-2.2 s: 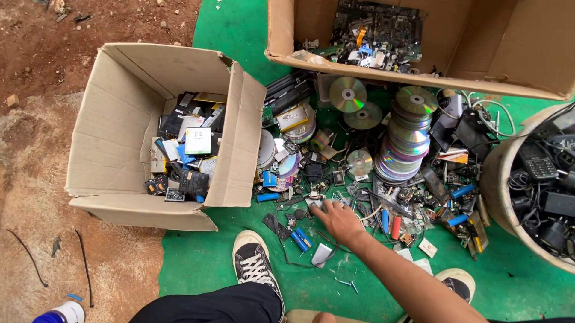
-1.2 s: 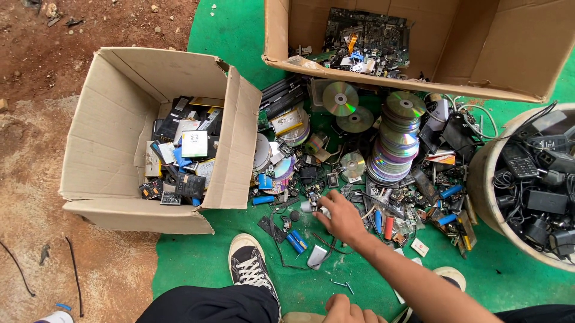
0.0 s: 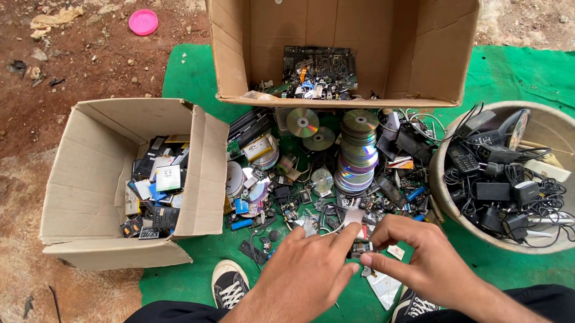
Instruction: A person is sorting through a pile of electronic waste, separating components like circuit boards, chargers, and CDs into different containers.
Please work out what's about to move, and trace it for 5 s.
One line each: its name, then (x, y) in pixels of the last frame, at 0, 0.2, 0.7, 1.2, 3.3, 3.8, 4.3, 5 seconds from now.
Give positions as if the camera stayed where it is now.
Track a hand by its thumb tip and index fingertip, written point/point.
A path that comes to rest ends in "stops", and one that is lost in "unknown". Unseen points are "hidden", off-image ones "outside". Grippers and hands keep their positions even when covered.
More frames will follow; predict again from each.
small circuit board with metal ports: (359, 240) (357, 247) (366, 241) (353, 190) hidden hidden hidden hidden
left hand: (354, 268)/(357, 226) (354, 264)/(355, 235) (367, 254)/(363, 237) (360, 205)/(358, 191) (304, 129)/(311, 99) (303, 270)/(296, 239) (258, 280)/(256, 263) (250, 237)/(247, 235)
right hand: (361, 259)/(377, 256) (363, 262)/(374, 254) (375, 253)/(381, 243) (385, 227)/(377, 208) unknown

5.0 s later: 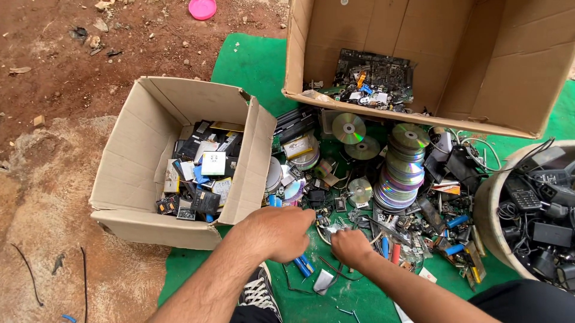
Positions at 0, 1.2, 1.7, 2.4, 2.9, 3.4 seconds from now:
small board with white ribbon cable: (333, 231) (327, 201) (360, 238) (395, 232) (409, 227) (408, 231)
left hand: (304, 235)/(298, 233) (311, 219)/(310, 199) (352, 267)/(365, 201) (391, 246)/(401, 210) (390, 232)/(425, 203) (419, 238)/(418, 195)
right hand: (333, 246)/(342, 247) (343, 197)/(339, 195) (377, 230)/(369, 245) (411, 227)/(399, 241) (423, 219)/(410, 234) (421, 215)/(407, 229)

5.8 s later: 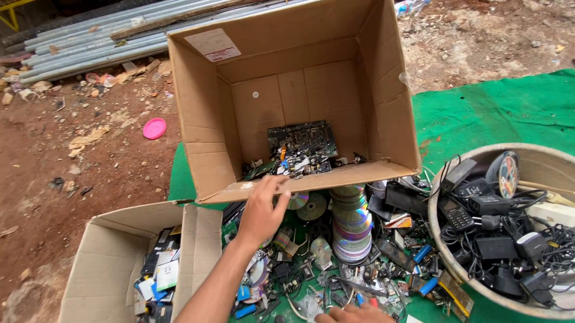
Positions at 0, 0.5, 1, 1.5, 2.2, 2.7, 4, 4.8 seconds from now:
black charger with cord: hidden (279, 269) (279, 269) (279, 269) (279, 269) (273, 273) (322, 319) (316, 310)
left hand: (285, 191)/(287, 180) outside/(256, 322) outside/(214, 304) outside/(197, 313) outside outside outside/(272, 281) outside/(311, 293)

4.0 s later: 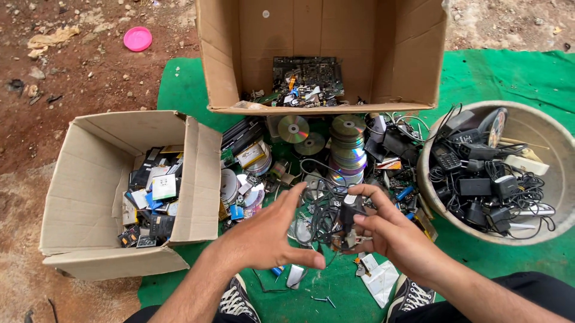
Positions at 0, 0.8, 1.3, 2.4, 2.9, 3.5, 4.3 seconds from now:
black charger with cord: (350, 214) (350, 203) (342, 207) (526, 109) (570, 164) (551, 163) (525, 163)
left hand: (326, 264)/(302, 181) (346, 219)/(338, 195) (343, 221)/(338, 196) (330, 223)/(316, 186) unknown
right hand: (356, 216)/(348, 193) (350, 229)/(342, 185) (369, 214)/(343, 189) (506, 113)/(523, 103) (556, 153)/outside (543, 150)/(564, 149) (464, 175)/(481, 190)

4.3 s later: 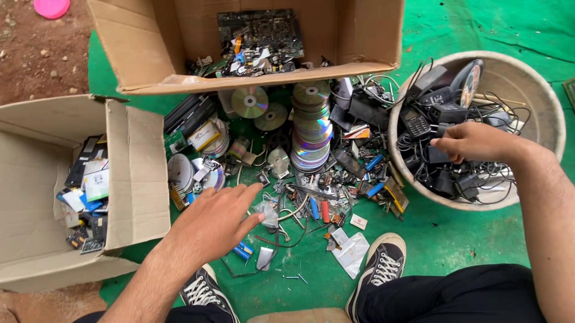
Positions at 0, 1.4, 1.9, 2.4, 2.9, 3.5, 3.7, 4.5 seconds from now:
black component with orange flex cable: hidden hidden (291, 232) (299, 251) (295, 261) (293, 255) (296, 253) (289, 221)
left hand: (260, 217)/(258, 190) (251, 233)/(249, 203) (259, 261)/(264, 209) (286, 291)/(289, 233) (293, 293)/(299, 247) (289, 287)/(291, 238) (292, 283)/(293, 236) (297, 244)/(282, 208)
right hand: (432, 142)/(448, 157) (337, 221)/(344, 218) (300, 236)/(298, 232) (313, 262)/(306, 247) (309, 257)/(298, 237) (311, 256)/(304, 245) (314, 254)/(309, 246) (307, 232)/(307, 234)

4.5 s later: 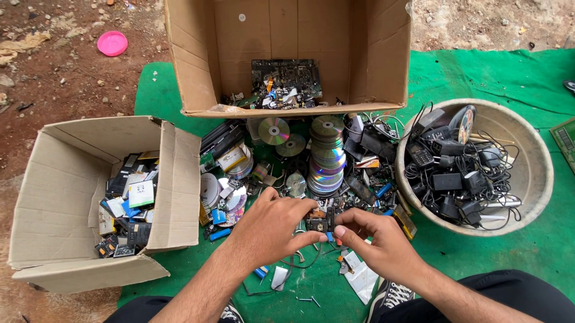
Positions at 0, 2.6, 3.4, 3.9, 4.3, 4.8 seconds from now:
left hand: (326, 240)/(312, 212) (276, 129)/(273, 126) (272, 263)/(257, 255) (274, 252)/(263, 235) (275, 255)/(266, 236) (266, 257)/(256, 245)

